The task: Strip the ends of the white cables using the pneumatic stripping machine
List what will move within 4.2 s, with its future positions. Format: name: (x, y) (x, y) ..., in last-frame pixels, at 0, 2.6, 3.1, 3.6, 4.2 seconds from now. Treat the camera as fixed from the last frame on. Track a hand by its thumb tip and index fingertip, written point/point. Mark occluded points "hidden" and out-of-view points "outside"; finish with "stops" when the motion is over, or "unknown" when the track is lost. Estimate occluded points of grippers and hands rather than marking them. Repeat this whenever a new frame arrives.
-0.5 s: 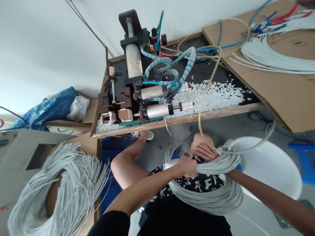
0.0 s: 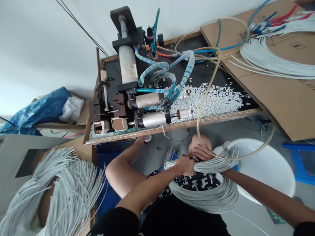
bundle of white cables: (211, 167) hidden hidden (195, 172) (187, 205)

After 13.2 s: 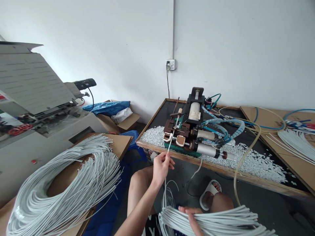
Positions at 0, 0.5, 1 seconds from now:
left hand: (173, 150)/(173, 155) (173, 150)/(174, 155) (171, 158)/(173, 159)

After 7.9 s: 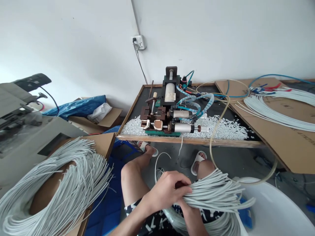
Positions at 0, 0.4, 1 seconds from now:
left hand: (191, 190)/(193, 187) (189, 182)/(191, 175) (189, 183)/(188, 185)
right hand: (175, 192)/(172, 198) (176, 190)/(174, 190) (176, 188)/(174, 190)

